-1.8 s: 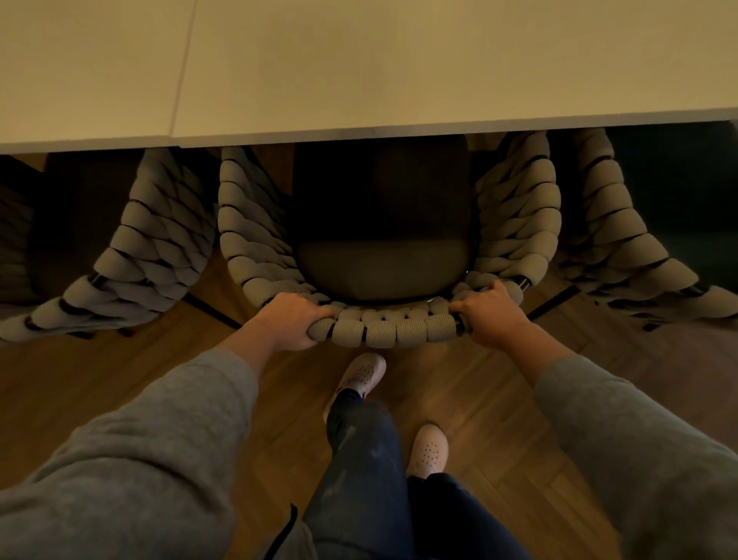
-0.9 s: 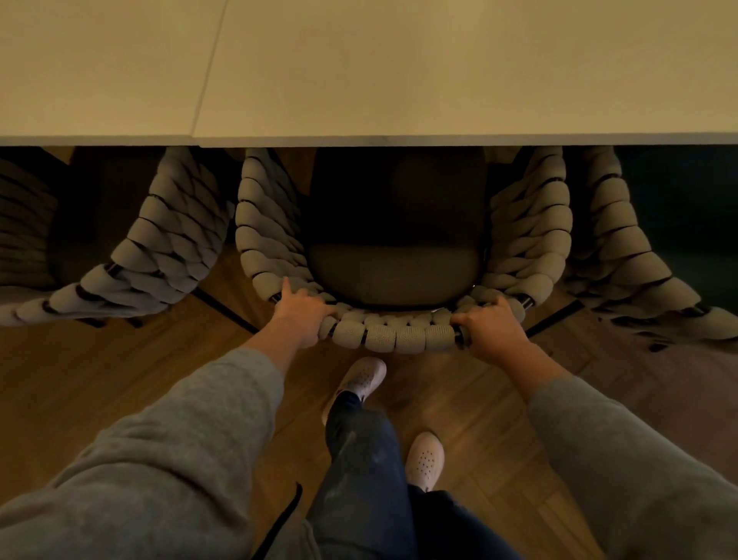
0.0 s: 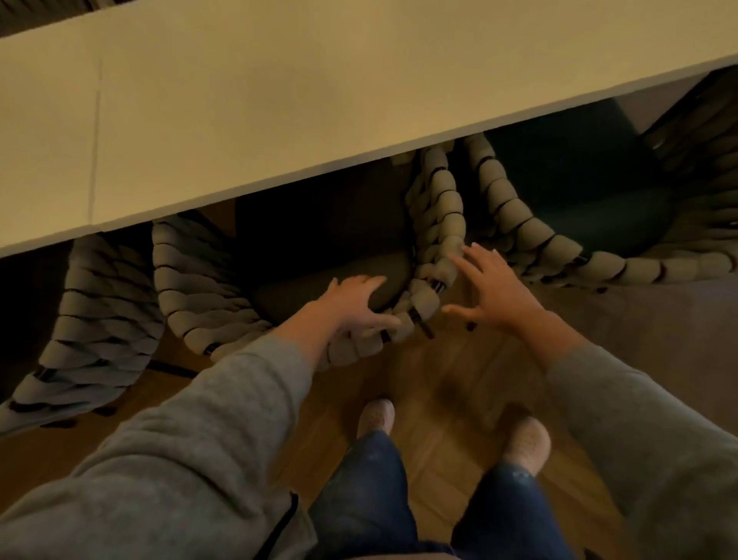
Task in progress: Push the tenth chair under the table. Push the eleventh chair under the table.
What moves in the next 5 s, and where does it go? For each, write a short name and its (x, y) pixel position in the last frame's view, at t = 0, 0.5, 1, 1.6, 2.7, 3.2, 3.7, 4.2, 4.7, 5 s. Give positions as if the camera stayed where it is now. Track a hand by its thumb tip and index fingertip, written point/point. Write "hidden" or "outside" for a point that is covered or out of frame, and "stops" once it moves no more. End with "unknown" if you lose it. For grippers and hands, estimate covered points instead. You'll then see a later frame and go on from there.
woven chair with green seat: (594, 196) (594, 196) (604, 199) (635, 216) (657, 190) (658, 174) (658, 174) (658, 174) (658, 174) hidden
left hand: (399, 318)/(384, 274) (616, 294)/(598, 235) (644, 279)/(639, 259) (685, 310)/(678, 287) (666, 274)/(657, 253) outside/(674, 250) outside outside outside outside
right hand: (444, 306)/(447, 249) (713, 289)/(706, 223) outside/(731, 237) outside outside outside outside outside outside outside

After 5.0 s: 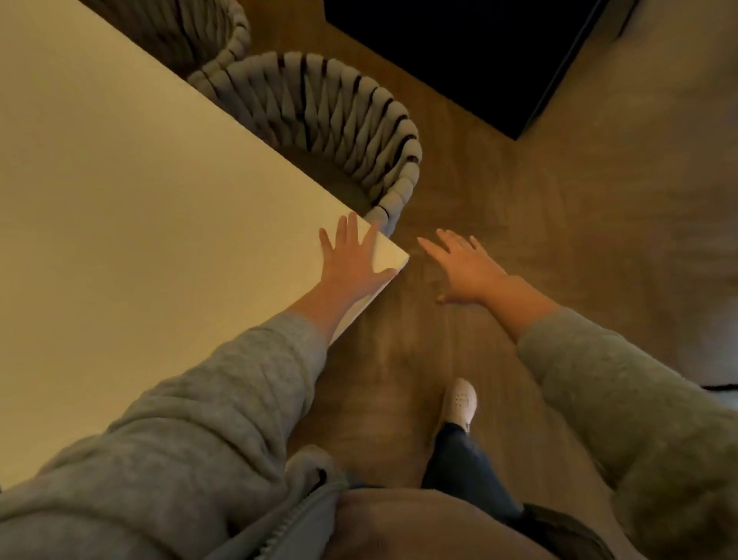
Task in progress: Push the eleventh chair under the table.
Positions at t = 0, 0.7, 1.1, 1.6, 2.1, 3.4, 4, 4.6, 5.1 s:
woven chair with grey-brown seat: (321, 156) (321, 156) (321, 156) (321, 156) (315, 152) (338, 172) (325, 188) (322, 197) (328, 212)
left hand: (398, 267)/(374, 219) (396, 129)/(353, 136) (364, 106)/(330, 131) (353, 87)/(346, 132) (392, 115)/(380, 127) (421, 118)/(398, 123) (407, 128)/(385, 134) (405, 126)/(383, 138) (331, 56)/(307, 80)
right hand: (432, 299)/(421, 232) (432, 137)/(384, 115) (409, 80)/(354, 93) (331, 63)/(322, 88) (323, 75)/(323, 93) (356, 80)/(355, 98) (342, 91)/(342, 110) (337, 90)/(337, 112) (309, 48)/(271, 40)

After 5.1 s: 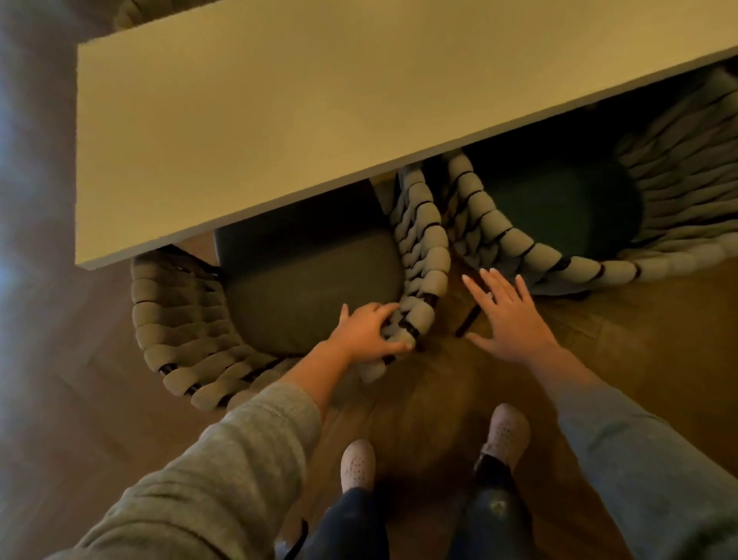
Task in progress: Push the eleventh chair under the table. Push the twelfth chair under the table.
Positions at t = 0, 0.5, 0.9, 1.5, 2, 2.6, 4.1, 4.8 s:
woven chair with green seat: (571, 202) (571, 202) (579, 201) (580, 211) (587, 214) (559, 203) (485, 228) (485, 228)
left hand: (409, 344)/(399, 302) (616, 287)/(613, 238) (609, 290)/(603, 274) (622, 297)/(615, 281) (665, 302)/(655, 284) (641, 272)/(635, 255) outside outside
right hand: (462, 332)/(466, 270) (689, 292)/(680, 228) (735, 244)/(695, 231) outside outside outside/(733, 226) outside outside

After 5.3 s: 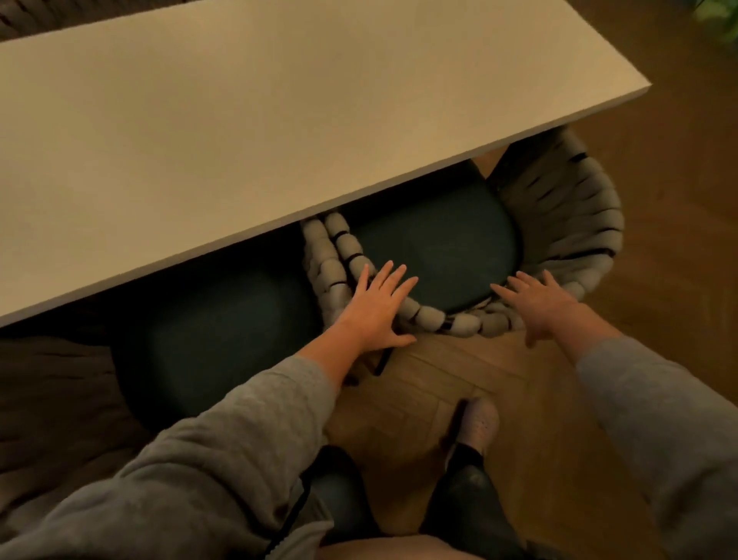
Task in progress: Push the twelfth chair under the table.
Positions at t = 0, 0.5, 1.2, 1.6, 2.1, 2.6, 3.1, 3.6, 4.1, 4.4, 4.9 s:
woven chair with green seat: (208, 346) (208, 346) (208, 346) (208, 346) (208, 346) (208, 346) (208, 346) (229, 353) (233, 357) (235, 364) (228, 361)
woven chair with green seat: (455, 242) (468, 246) (490, 269) (487, 245) (482, 233) (475, 238) (484, 223) stops
left hand: (415, 336)/(416, 274) (469, 329)/(465, 306) (512, 380)/(508, 358) (517, 339)/(513, 322) (515, 304)/(512, 289) (503, 309)/(502, 291) (407, 366)/(384, 312) (189, 510)/(188, 459) (169, 513)/(186, 485) (164, 530)/(184, 497) (157, 530)/(174, 499)
right hand: (526, 343)/(493, 280) (577, 286)/(550, 282) (625, 337)/(599, 335) (626, 297)/(608, 301) (621, 261)/(605, 265) (613, 269)/(593, 269) (457, 344)/(424, 291) (308, 432)/(270, 408) (312, 434)/(300, 425) (314, 440)/(302, 432) (299, 450)/(289, 436)

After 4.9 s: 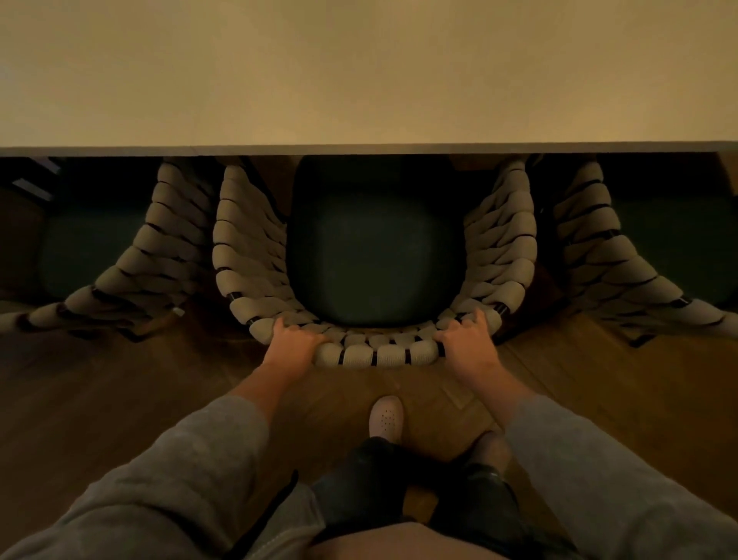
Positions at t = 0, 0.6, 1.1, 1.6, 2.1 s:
woven chair with green seat: (376, 263) (386, 269) (390, 258) stops
left hand: (318, 348)/(330, 336) (323, 367)/(338, 351) (332, 336)/(346, 325) (341, 330)/(353, 314) (342, 333)/(354, 316)
right hand: (444, 345)/(433, 333) (448, 374)/(438, 358) (448, 344)/(440, 330) (462, 329)/(447, 318) (459, 330)/(447, 318)

